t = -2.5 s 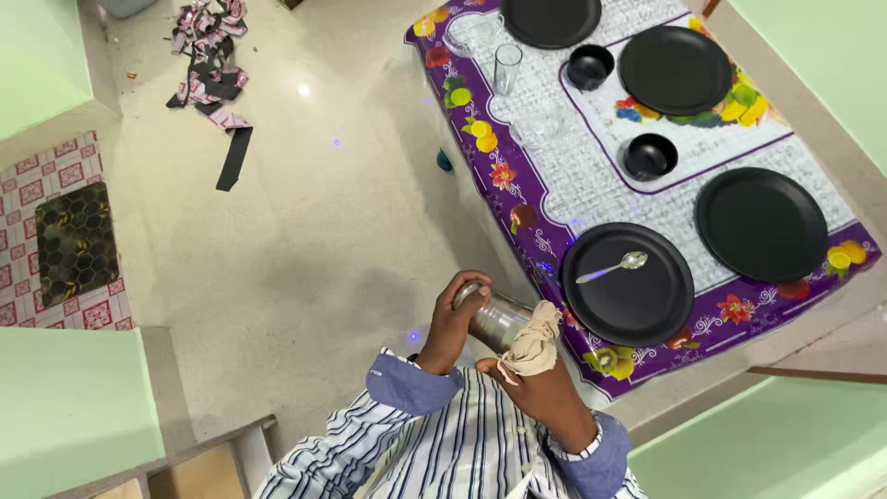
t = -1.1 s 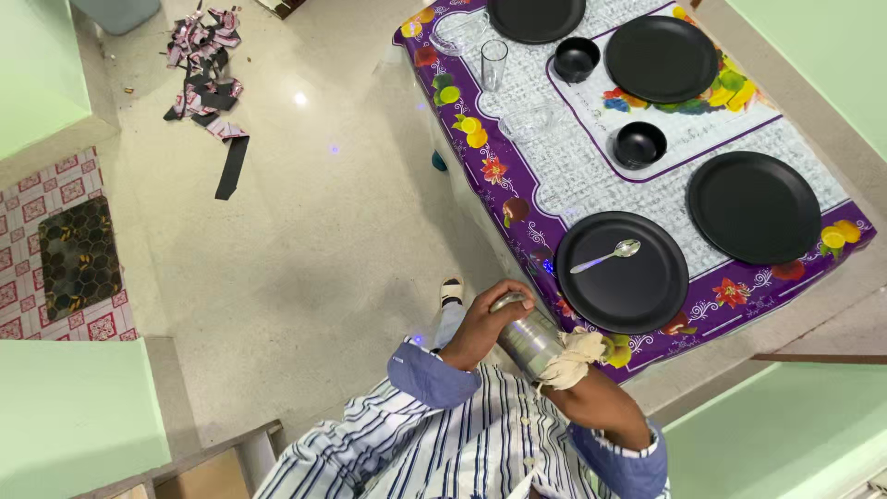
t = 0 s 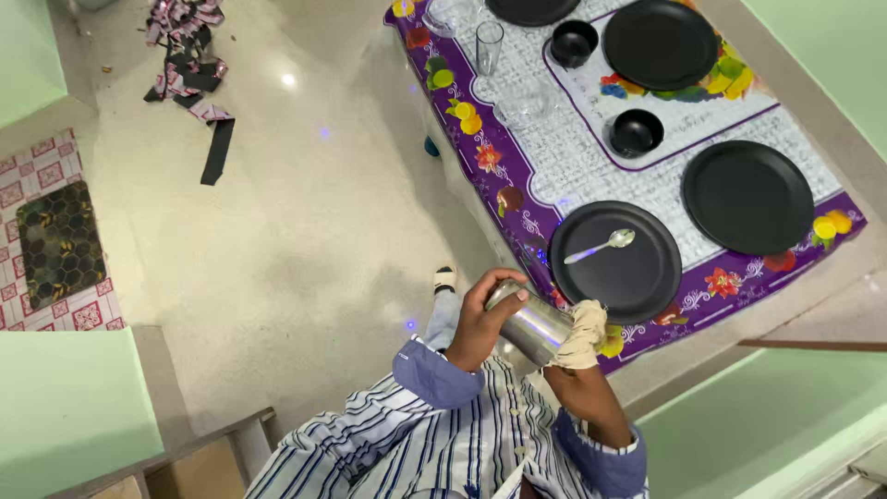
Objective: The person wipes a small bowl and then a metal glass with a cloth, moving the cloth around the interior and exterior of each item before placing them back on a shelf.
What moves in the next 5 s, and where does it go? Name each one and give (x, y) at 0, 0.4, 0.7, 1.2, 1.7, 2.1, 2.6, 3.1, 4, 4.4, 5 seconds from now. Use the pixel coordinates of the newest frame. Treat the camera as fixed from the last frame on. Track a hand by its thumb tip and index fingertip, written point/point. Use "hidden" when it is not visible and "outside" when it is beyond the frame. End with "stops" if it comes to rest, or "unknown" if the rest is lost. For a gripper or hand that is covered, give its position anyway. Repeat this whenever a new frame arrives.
steel tumbler: (531, 324) (530, 321) (534, 312) (508, 342) (536, 319) (515, 317) (542, 328) (539, 336) (548, 321) (558, 335) (536, 346)
cream cloth: (582, 335) (515, 374) (510, 366) (497, 371) (501, 363) (528, 352) (507, 373) (581, 355) (587, 350) (545, 378) (579, 353)
left hand: (520, 294)/(520, 283) (528, 328)/(524, 265) (536, 301)/(539, 267) (532, 315)/(535, 313) (525, 274)/(540, 277) (522, 266)/(531, 282) (544, 304)/(557, 301) (546, 288)/(555, 300) (521, 262)/(543, 272) (558, 315)/(560, 305) (527, 301)/(533, 309)
right hand: (550, 364)/(554, 330) (608, 351)/(569, 314) (545, 358)/(539, 340) (511, 376)/(504, 361) (537, 333)/(532, 309) (505, 359)/(495, 345) (551, 346)/(541, 318) (541, 367)/(527, 349) (542, 363)/(530, 334) (557, 368)/(543, 346) (547, 371)/(542, 355)

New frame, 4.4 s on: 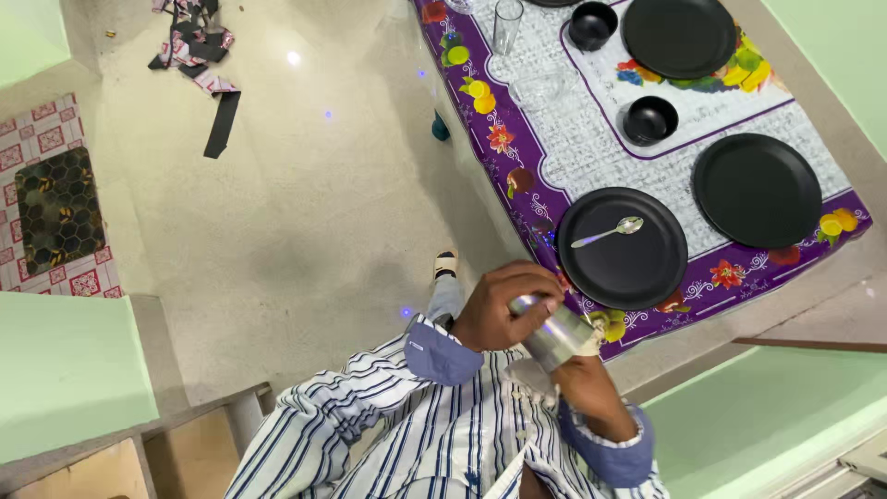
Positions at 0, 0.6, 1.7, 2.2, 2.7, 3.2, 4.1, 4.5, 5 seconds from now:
steel tumbler: (553, 331) (531, 341) (545, 365) (509, 359) (537, 335) (546, 327) (514, 328) (502, 328) (510, 335)
cream cloth: (538, 374) (573, 351) (590, 371) (555, 371) (580, 362) (592, 344) (553, 331) (542, 328) (569, 331)
left hand: (554, 310)/(557, 300) (524, 296)/(529, 304) (543, 330)/(542, 324) (525, 316)/(526, 315) (544, 317)/(549, 291) (545, 323)/(548, 295) (504, 295)/(505, 307) (492, 289)/(481, 291) (524, 317)/(544, 289)
right hand: (550, 365)/(537, 342) (540, 367)/(536, 350) (548, 400)/(546, 352) (496, 400)/(510, 404) (520, 384)/(521, 373) (530, 370)/(532, 347) (491, 353)/(493, 330) (486, 349)/(496, 327) (610, 307)/(590, 298)

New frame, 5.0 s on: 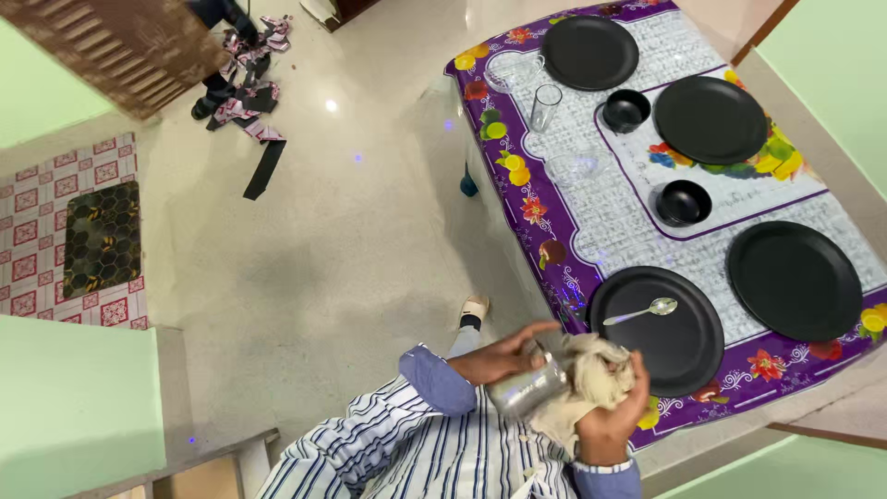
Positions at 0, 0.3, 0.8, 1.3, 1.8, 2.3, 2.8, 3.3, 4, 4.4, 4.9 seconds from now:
steel tumbler: (528, 387) (523, 299) (565, 353) (539, 281) (547, 207) (575, 172) (604, 201) (615, 202) stops
cream cloth: (588, 384) (623, 365) (639, 389) (608, 291) (591, 212) (591, 193) (615, 202) (602, 191) (563, 218) (459, 240) (403, 332)
left hand: (542, 370)/(563, 341) (521, 294)/(506, 263) (569, 330)/(579, 329) (561, 274)/(547, 258) (540, 212)/(566, 170) (566, 159)/(584, 125) (527, 173)/(533, 174) (542, 196)/(545, 192) (505, 229)/(512, 217) (397, 271)/(399, 255) (404, 356)/(381, 333)
right hand: (629, 362)/(609, 351) (585, 364)/(571, 328) (620, 376)/(615, 346) (582, 281)/(580, 271) (562, 219)/(575, 197) (569, 196)/(574, 189) (596, 197)/(605, 195) (577, 190)/(585, 195) (575, 219)/(567, 218) (485, 244)/(474, 233) (412, 289)/(403, 305)

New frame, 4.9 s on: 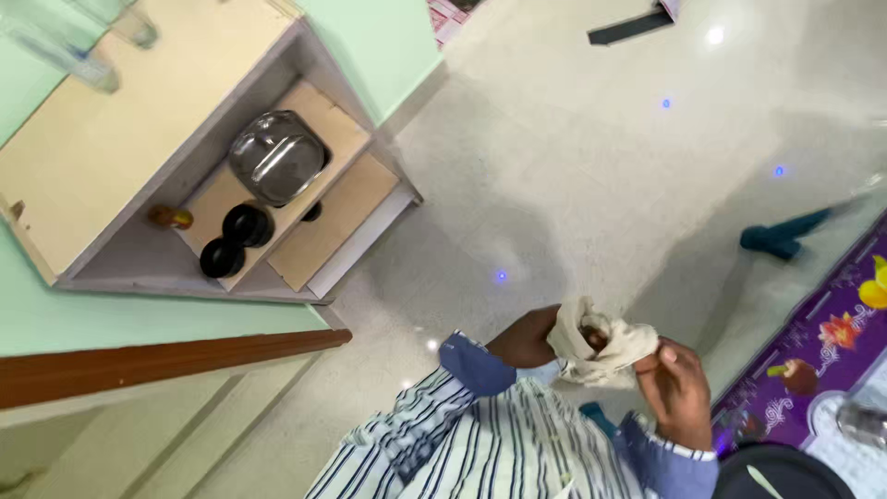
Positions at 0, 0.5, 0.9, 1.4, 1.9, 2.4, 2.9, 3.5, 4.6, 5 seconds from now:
cream cloth: (599, 344) (465, 283) (429, 245) (372, 152) (386, 102) (366, 90) (345, 83) (310, 5) (412, 118) (433, 128)
clear drinking glass: (125, 19) (125, 19) (125, 19) (125, 19) (125, 19) outside outside (289, 17) (409, 59) (448, 65)
left hand: (572, 350)/(583, 315) (454, 311)/(470, 289) (428, 268)/(428, 254) (371, 171)/(374, 156) outside outside outside (310, 57)/(306, 10) (404, 43)/(414, 8) (452, 28)/(465, 29)
right hand: (658, 344)/(631, 336) (519, 286)/(512, 272) (454, 252)/(449, 254) (405, 154)/(387, 160) (400, 79)/(384, 78) (381, 73)/(368, 76) (363, 64)/(354, 65) (307, 33)/outside (423, 130)/(425, 96) (435, 152)/(443, 115)

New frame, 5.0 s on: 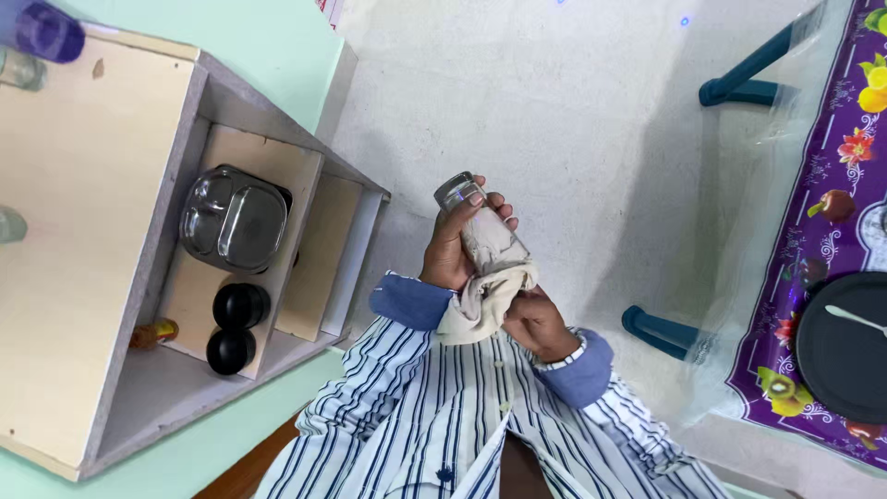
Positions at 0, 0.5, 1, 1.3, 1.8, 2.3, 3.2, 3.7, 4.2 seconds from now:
cream cloth: (488, 284) (490, 169) (499, 98) (507, 44) outside outside outside outside outside
clear drinking glass: (481, 225) (476, 142) (476, 36) (491, 8) outside outside outside outside outside
left hand: (478, 196)/(479, 179) (476, 107)/(474, 105) outside outside outside outside outside outside outside
right hand: (510, 311)/(487, 262) (478, 199)/(470, 165) (530, 111)/(487, 67) (498, 89)/(488, 70) (574, 1)/outside outside outside outside outside

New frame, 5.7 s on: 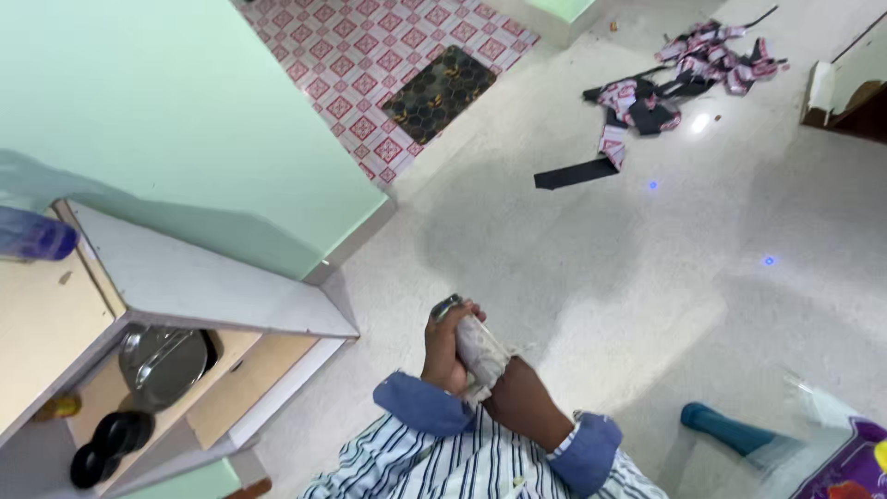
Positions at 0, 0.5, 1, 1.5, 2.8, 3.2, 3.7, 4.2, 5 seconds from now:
cream cloth: (484, 359) (552, 342) (552, 322) (559, 327) (544, 343) (564, 396) (524, 363) (561, 397) (574, 407)
clear drinking glass: (471, 340) (547, 309) (530, 285) (538, 318) (513, 324) (515, 366) (498, 355) (515, 375) (527, 387)
left hand: (466, 305)/(465, 303) (551, 272)/(542, 262) (518, 257)/(518, 253) (525, 297)/(518, 296) (524, 329)/(489, 300) (538, 379)/(510, 339) (489, 340)/(467, 330) (515, 377)/(480, 340) (521, 394)/(488, 337)
right hand: (476, 390)/(469, 354) (548, 377)/(541, 330) (553, 337)/(535, 309) (576, 355)/(555, 339) (569, 360)/(523, 328) (574, 394)/(527, 375) (541, 390)/(509, 373) (559, 389)/(521, 378) (587, 402)/(536, 393)

